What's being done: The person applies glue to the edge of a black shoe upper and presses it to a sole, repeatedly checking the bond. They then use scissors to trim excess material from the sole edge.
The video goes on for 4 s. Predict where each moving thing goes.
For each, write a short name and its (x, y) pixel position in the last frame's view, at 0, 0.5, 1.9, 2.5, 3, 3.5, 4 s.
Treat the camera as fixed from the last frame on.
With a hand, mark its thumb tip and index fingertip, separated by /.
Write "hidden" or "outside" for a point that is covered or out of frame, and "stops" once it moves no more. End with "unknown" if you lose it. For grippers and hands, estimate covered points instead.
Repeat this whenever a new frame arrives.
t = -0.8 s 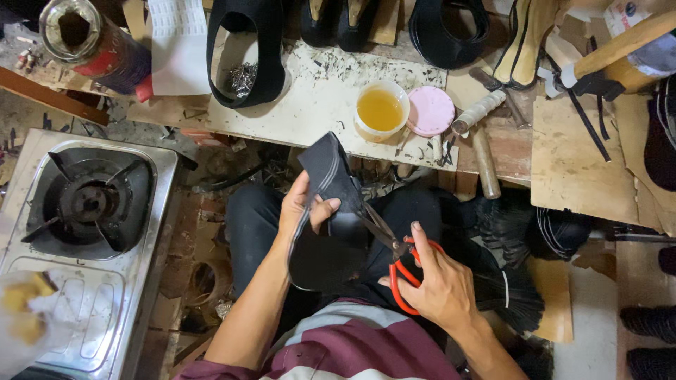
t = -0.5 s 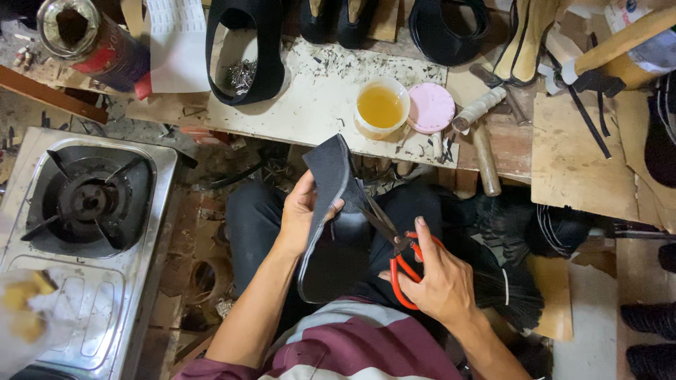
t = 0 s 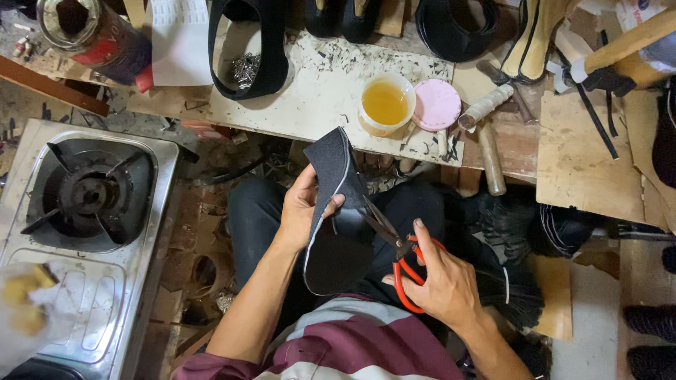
black shoe upper: (339, 216) (340, 212) (340, 235) (326, 244) (319, 247) (318, 253) (327, 255)
red-handled scissors: (401, 247) (404, 247) (390, 242) (390, 236) (390, 237) (390, 235) (393, 232)
left hand: (344, 200)/(330, 156) (340, 198)/(325, 152) (340, 191)/(342, 171) (340, 205)/(333, 170) (338, 208)/(325, 171) (342, 215)/(332, 180) (348, 220)/(349, 194)
right hand: (389, 282)/(419, 221) (390, 281)/(420, 218) (386, 258)/(408, 211) (378, 261)/(415, 205) (376, 264)/(409, 206) (380, 259)/(409, 204) (390, 252)/(411, 202)

